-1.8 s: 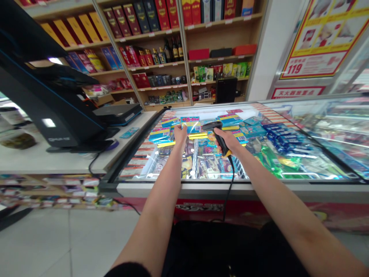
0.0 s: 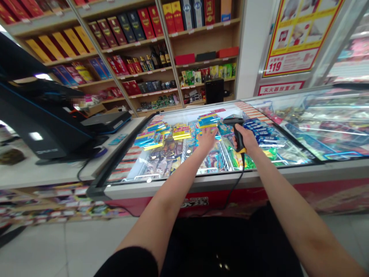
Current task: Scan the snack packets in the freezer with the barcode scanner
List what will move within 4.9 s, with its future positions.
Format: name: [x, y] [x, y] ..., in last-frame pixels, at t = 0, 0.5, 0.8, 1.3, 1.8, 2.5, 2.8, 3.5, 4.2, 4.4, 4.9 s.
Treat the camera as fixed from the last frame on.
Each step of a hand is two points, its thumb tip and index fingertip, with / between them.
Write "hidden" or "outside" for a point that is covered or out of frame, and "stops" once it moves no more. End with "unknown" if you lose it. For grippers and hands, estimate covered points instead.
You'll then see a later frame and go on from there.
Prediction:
black and yellow barcode scanner: [238, 129] [213, 129] [197, 130] [196, 132] [195, 132] [198, 134] [199, 134] [218, 131] [235, 132] [230, 131] [197, 133]
blue and yellow snack packet: [212, 134] [194, 137] [194, 137] [194, 137] [194, 137] [194, 137] [194, 137] [194, 137] hidden hidden hidden
blue and yellow snack packet: [181, 131] [182, 131] [182, 132] [181, 131] [177, 129] [176, 129] [176, 130] [196, 131] [213, 132] stops
left hand: [218, 141]/[219, 130] [188, 129]/[184, 127] [182, 131]/[176, 136] [178, 133]/[176, 136] [174, 130]/[172, 130] [174, 130]/[172, 131] [175, 131]/[171, 131] [194, 131]/[191, 128] [207, 131]/[203, 131] [198, 130]/[194, 129] [190, 134]/[180, 133]
right hand: [235, 124]/[235, 132] [209, 123]/[211, 131] [192, 126]/[195, 133] [192, 128]/[194, 134] [192, 129]/[194, 136] [194, 129]/[196, 137] [196, 130]/[197, 138] [214, 124]/[216, 133] [232, 126]/[232, 134] [225, 126]/[227, 134] [192, 128]/[196, 136]

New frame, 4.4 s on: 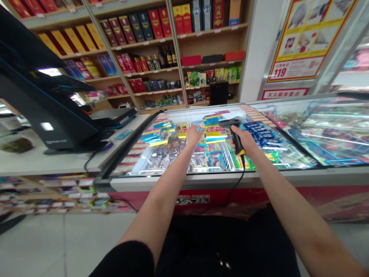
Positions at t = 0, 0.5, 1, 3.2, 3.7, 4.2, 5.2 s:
black and yellow barcode scanner: [235, 132] [202, 131] [198, 134] [197, 136] [205, 134] [238, 130] [207, 146]
blue and yellow snack packet: [184, 133] [186, 134] [181, 136] [181, 131] [183, 130] [195, 130] [218, 130]
left hand: [202, 130]/[198, 129] [195, 133]/[184, 132] [190, 139]/[178, 131] [175, 127]/[176, 127] [179, 128]/[177, 130] unknown
right hand: [231, 126]/[232, 134] [198, 127]/[201, 134] [194, 129]/[197, 136] [193, 131]/[195, 138] [202, 129]/[204, 138] [235, 123]/[235, 131] [203, 145]/[206, 152]

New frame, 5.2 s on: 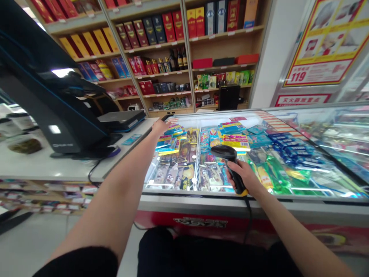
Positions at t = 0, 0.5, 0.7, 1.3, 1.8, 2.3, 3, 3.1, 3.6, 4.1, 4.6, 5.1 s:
black and yellow barcode scanner: [231, 163] [234, 157] [234, 156] [255, 154] [244, 156] [229, 161] [226, 166] [228, 167] [226, 179] [229, 178] [228, 182] [228, 183]
blue and yellow snack packet: [172, 130] [178, 130] [186, 131] [197, 146] [199, 148] [198, 151] [197, 159] [197, 160] [195, 163] stops
left hand: [172, 123]/[167, 124] [184, 126]/[178, 128] [191, 126]/[185, 129] [206, 141]/[197, 142] [212, 162]/[210, 136] [201, 146]/[187, 140] [194, 161]/[187, 156] [192, 162]/[187, 157] [190, 162]/[187, 156] [191, 163]/[188, 159] stops
right hand: [227, 162]/[228, 169] [230, 155]/[233, 166] [230, 154]/[233, 164] [252, 152]/[247, 153] [238, 154]/[238, 157] [223, 158]/[224, 162] [219, 163]/[224, 168] [220, 163]/[225, 169] [219, 177]/[223, 180] [221, 182]/[225, 181] [220, 185]/[224, 188] [220, 186]/[224, 190]

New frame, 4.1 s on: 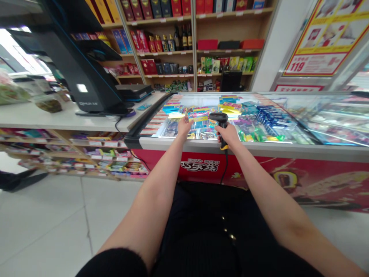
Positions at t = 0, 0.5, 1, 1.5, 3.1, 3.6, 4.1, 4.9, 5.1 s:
black and yellow barcode scanner: [221, 125] [220, 128] [220, 129] [220, 129] [250, 125] [241, 127] [221, 128] stops
blue and yellow snack packet: [199, 115] [197, 114] [199, 114] [200, 115] [232, 117] [231, 119] hidden hidden hidden
blue and yellow snack packet: hidden hidden hidden hidden [201, 112] [202, 113] [198, 121] stops
left hand: [193, 121]/[191, 119] [193, 120]/[190, 119] [193, 120]/[190, 118] [193, 120]/[190, 118] [227, 126]/[225, 120] [209, 119]/[194, 113] [194, 122]/[191, 120] [192, 121]/[189, 118] [192, 120]/[189, 118]
right hand: [215, 129]/[218, 128] [214, 131]/[217, 132] [214, 131]/[217, 134] [214, 133]/[217, 136] [243, 127]/[246, 128] [234, 128]/[237, 131] [215, 130]/[217, 132] [212, 131]/[214, 136] [213, 131]/[215, 136]

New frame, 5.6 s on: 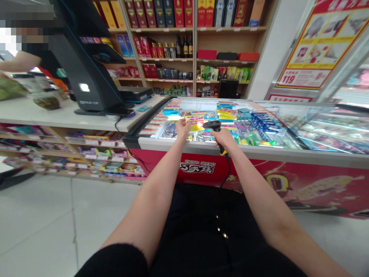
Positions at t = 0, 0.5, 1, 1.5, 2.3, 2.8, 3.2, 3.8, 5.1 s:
black and yellow barcode scanner: [216, 132] [224, 131] [248, 129] [245, 130] [232, 129] [226, 132] [225, 131] [226, 128] [255, 129]
blue and yellow snack packet: [196, 124] [201, 121] [228, 120] [227, 120] [227, 120] hidden hidden hidden hidden
blue and yellow snack packet: hidden hidden [200, 116] [200, 116] [200, 116] [200, 124] hidden hidden [232, 121]
left hand: [190, 123]/[187, 120] [196, 122]/[193, 120] [225, 120]/[221, 119] [219, 121]/[215, 118] [203, 115]/[196, 112] [202, 126]/[191, 121] unknown
right hand: [211, 134]/[213, 138] [218, 131]/[221, 135] [240, 128]/[243, 132] [239, 130]/[241, 133] [225, 130]/[229, 132] [219, 133]/[222, 135] [218, 131]/[221, 134] [220, 129]/[223, 133] [247, 128]/[250, 133]

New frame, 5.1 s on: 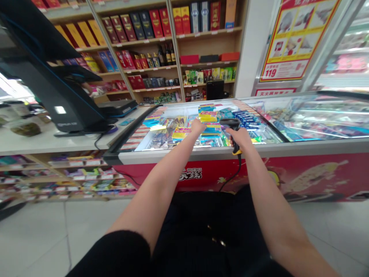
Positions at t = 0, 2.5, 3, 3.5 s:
black and yellow barcode scanner: [233, 130] [204, 133] [205, 132] [218, 129]
blue and yellow snack packet: [182, 133] [182, 125] [185, 125] [196, 123]
left hand: [206, 129]/[203, 125] [179, 130]/[175, 128] [182, 130]/[176, 127] [191, 127]/[189, 125]
right hand: [225, 130]/[229, 134] [199, 134]/[201, 139] [201, 135]/[203, 139] [212, 130]/[214, 135]

